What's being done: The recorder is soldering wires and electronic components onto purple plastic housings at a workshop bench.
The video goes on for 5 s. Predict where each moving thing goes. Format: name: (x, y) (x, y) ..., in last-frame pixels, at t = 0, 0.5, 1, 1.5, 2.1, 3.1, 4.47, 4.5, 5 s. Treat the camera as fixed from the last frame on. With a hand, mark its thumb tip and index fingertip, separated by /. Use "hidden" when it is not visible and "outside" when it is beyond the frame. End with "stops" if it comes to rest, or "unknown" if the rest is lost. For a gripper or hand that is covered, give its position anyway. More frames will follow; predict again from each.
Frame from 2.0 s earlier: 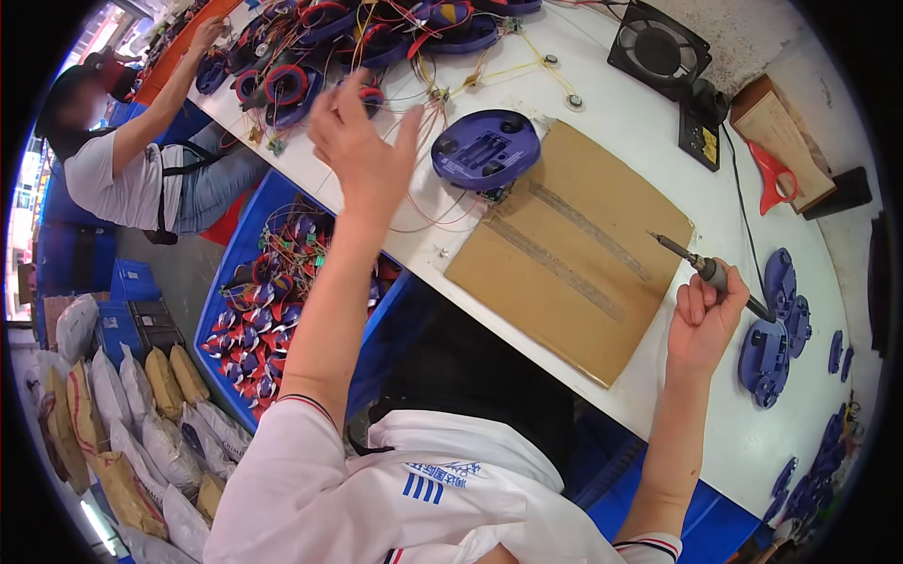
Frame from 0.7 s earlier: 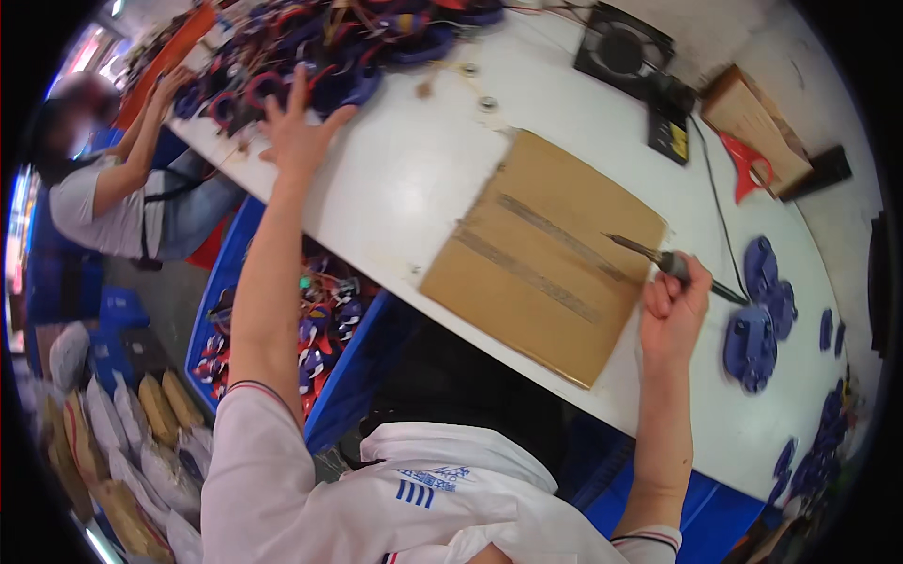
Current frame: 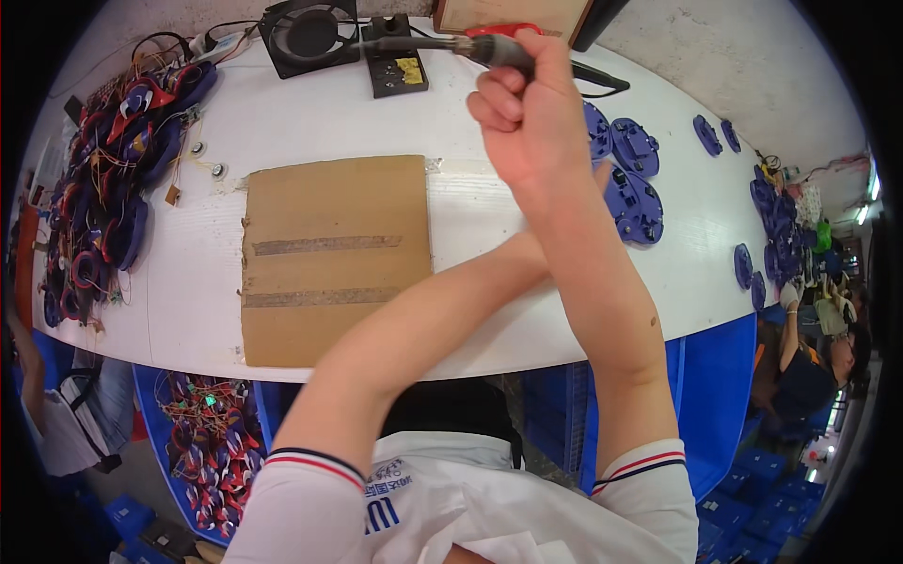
soldering iron: (497, 51) (487, 145) (480, 152) (512, 148) (506, 151) (490, 160) (434, 208) stops
purple oval wheeled housing: (631, 206) (347, 255) (341, 258) (338, 272) stops
red and purple toy shell with wires: hidden hidden hidden hidden (211, 434) (139, 265) (125, 303) stops
left hand: (610, 249)/(603, 168) (373, 325)/(315, 239) (382, 284)/(328, 207) (225, 324)/(208, 308) (218, 444)/(201, 426) (136, 293)/(145, 256) (322, 275)/(312, 278) (323, 276)/(313, 280) (325, 281)/(319, 284)
right hand: (522, 36)/(517, 65) (511, 126)/(494, 142) (505, 135)/(487, 147) (521, 138)/(527, 165) (517, 139)/(521, 165) (508, 145)/(500, 167) (450, 182)/(439, 199) stops

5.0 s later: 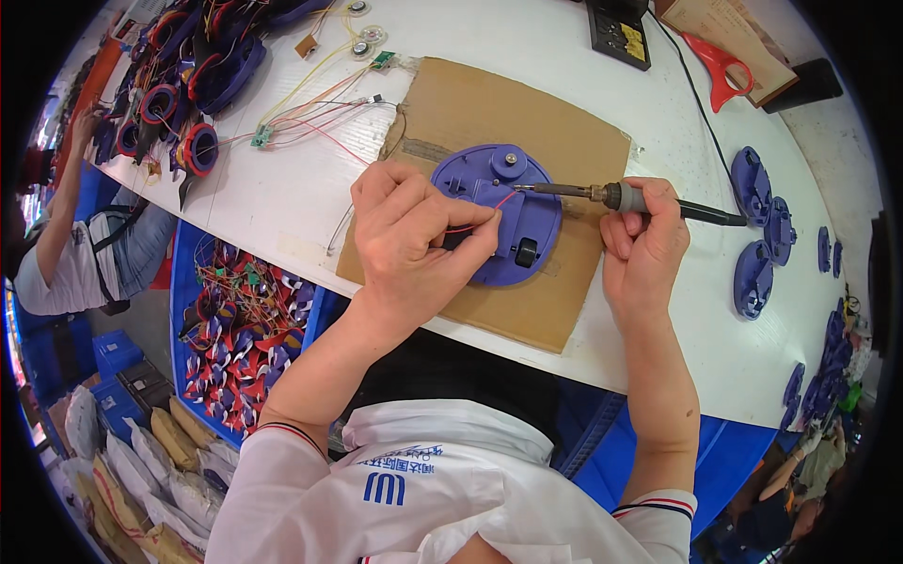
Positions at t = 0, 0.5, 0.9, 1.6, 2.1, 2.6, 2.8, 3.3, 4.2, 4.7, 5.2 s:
soldering iron: (625, 197) (625, 196) (625, 195) (628, 196) (638, 194) (644, 199) (618, 217) (594, 231) (592, 234) (593, 233) (600, 229)
left hand: (478, 216)/(477, 219) (482, 214)/(480, 215) (484, 214)/(481, 214) (483, 210)/(482, 213) (433, 215)/(423, 199) (316, 234)/(319, 230) (357, 284)/(373, 250) (434, 268)/(423, 257) (453, 267)/(441, 280) stops

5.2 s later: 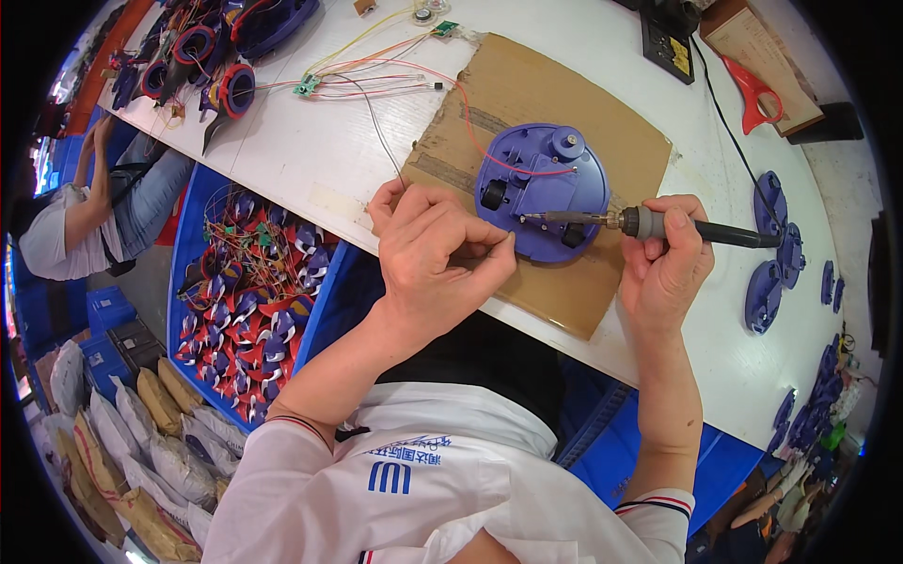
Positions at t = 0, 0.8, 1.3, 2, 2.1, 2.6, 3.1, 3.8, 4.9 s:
soldering iron: (642, 223) (696, 210) (719, 210) (704, 204) (702, 205) (689, 204) (678, 179) (689, 176) (703, 175)
purple oval wheeled housing: (543, 192) (550, 188) (402, 74) (415, 51) (376, 46) (275, 43) (278, 51) stops
red and purple toy shell with wires: (233, 90) (233, 90) (229, 89) (378, 36) (332, 31) (238, 29) (235, 43) stops
purple oval wheeled housing: (763, 296) (763, 296) (763, 296) (763, 296) (763, 296) (763, 296) (763, 296) (763, 296) (526, 195)
purple oval wheeled housing: (792, 254) (792, 254) (792, 254) (792, 254) (792, 254) (792, 254) (792, 254) (751, 274) (738, 284)
left hand: (496, 237)/(486, 246) (549, 251)/(544, 134) (289, 86)/(259, 81) (430, 88)/(403, 23) (387, 81)/(354, 17) (280, 81)/(238, 29) (695, 148)/(753, 82) (741, 312)/(781, 269) (498, 270)/(484, 148)
right hand: (675, 206)/(654, 213) (729, 204)/(704, 204) (750, 209)/(725, 205) (733, 200)/(707, 197) (731, 200)/(705, 197) (713, 195)/(691, 195) (693, 166)/(677, 176) (682, 174)/(674, 181) (724, 169)/(708, 173)

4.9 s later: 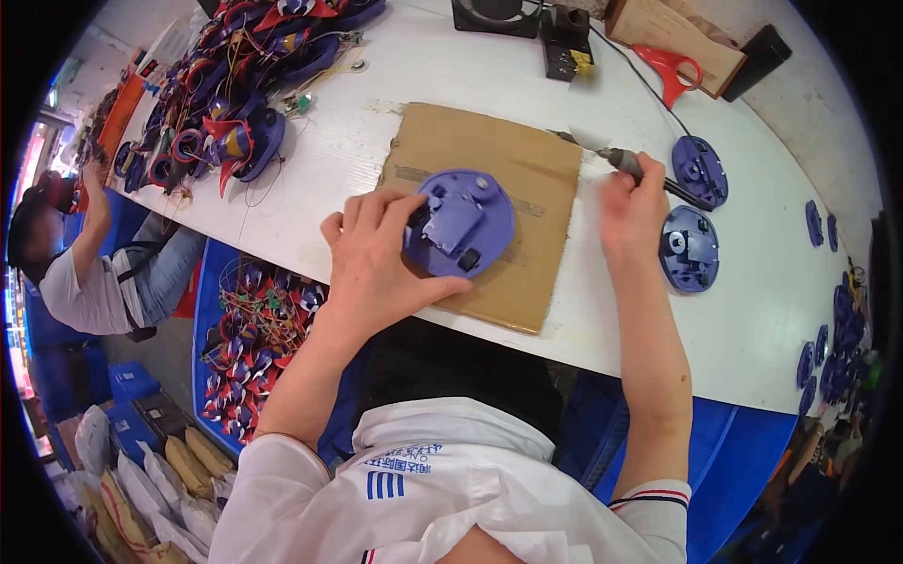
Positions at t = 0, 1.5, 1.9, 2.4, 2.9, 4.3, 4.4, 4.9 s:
soldering iron: (625, 162) (646, 164) (648, 168) (646, 168) (649, 169) (626, 174) (626, 176) (574, 216)
purple oval wheeled housing: (459, 224) (472, 203) (472, 203) (472, 203) (472, 203) (488, 214) (491, 215) (480, 219)
red and purple toy shell with wires: hidden (158, 355) (224, 141) (263, 155) (268, 174) stops
left hand: (455, 291)/(420, 196) (145, 355)/(169, 309) (212, 185)/(243, 30) (279, 169)/(296, 152) (499, 104)/(498, 93) (502, 269)/(467, 167) (497, 250)/(467, 179) (430, 255)/(425, 237)
right hand: (643, 150)/(629, 159) (659, 154)/(654, 177) (664, 160)/(657, 175) (660, 161)/(652, 173) (664, 162)/(652, 173) (648, 166)/(629, 170) (646, 166)/(627, 171) (596, 191)/(582, 205)

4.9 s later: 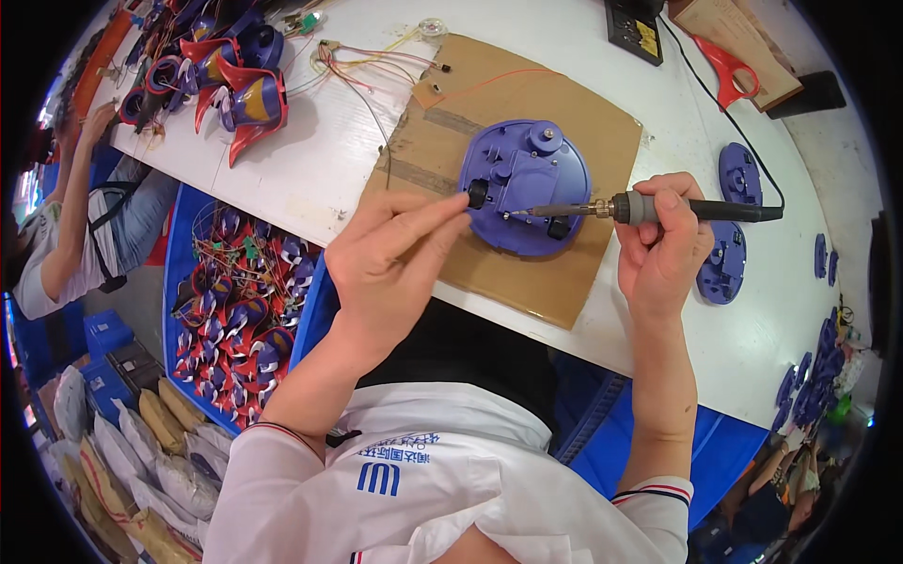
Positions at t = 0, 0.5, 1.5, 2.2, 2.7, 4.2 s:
soldering iron: (635, 207) (622, 209) (622, 208) (620, 207) (621, 208) (707, 190)
left hand: (457, 223)/(455, 200) (470, 241)/(469, 245) (474, 247)/(476, 249) (475, 245)/(478, 246) (477, 243)/(478, 244) (540, 59)/(538, 52)
right hand: (666, 186)/(645, 197) (651, 189)/(635, 197) (652, 187)/(634, 196) (650, 186)/(630, 194) (656, 184)/(633, 192) (734, 182)/(706, 181)

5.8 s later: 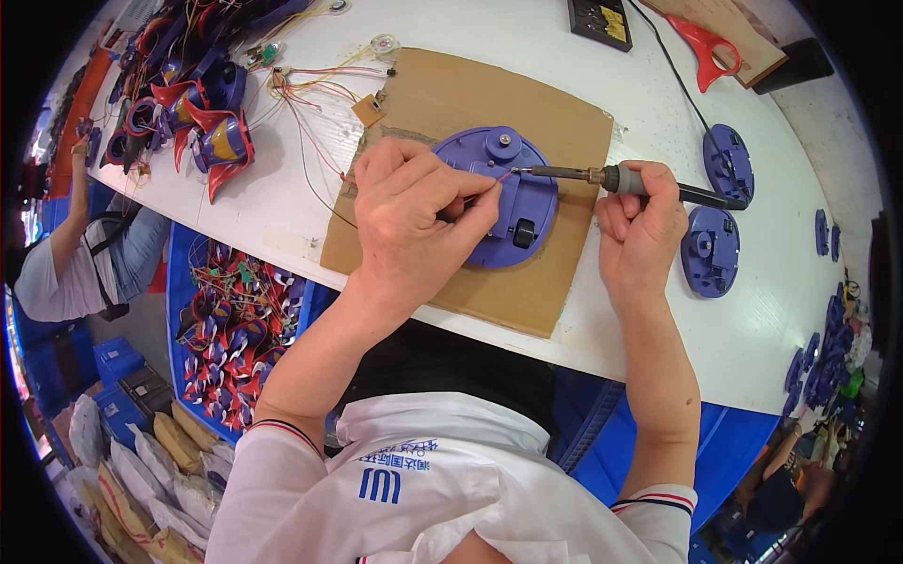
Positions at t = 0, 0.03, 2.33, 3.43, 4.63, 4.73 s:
soldering iron: (622, 179) (622, 179) (624, 179) (666, 178) (659, 179) (658, 179)
purple oval wheeled housing: (495, 196) (495, 196) (495, 196) (398, 126) (270, 67) (265, 62)
red and purple toy shell with wires: (222, 144) (222, 144) (222, 144) (222, 144) (231, 71) (228, 67)
right hand: (650, 164)/(629, 173) (650, 163)/(629, 173) (655, 162)/(630, 173) (691, 170)/(667, 171) (681, 171)/(659, 171) (682, 170)/(658, 170)

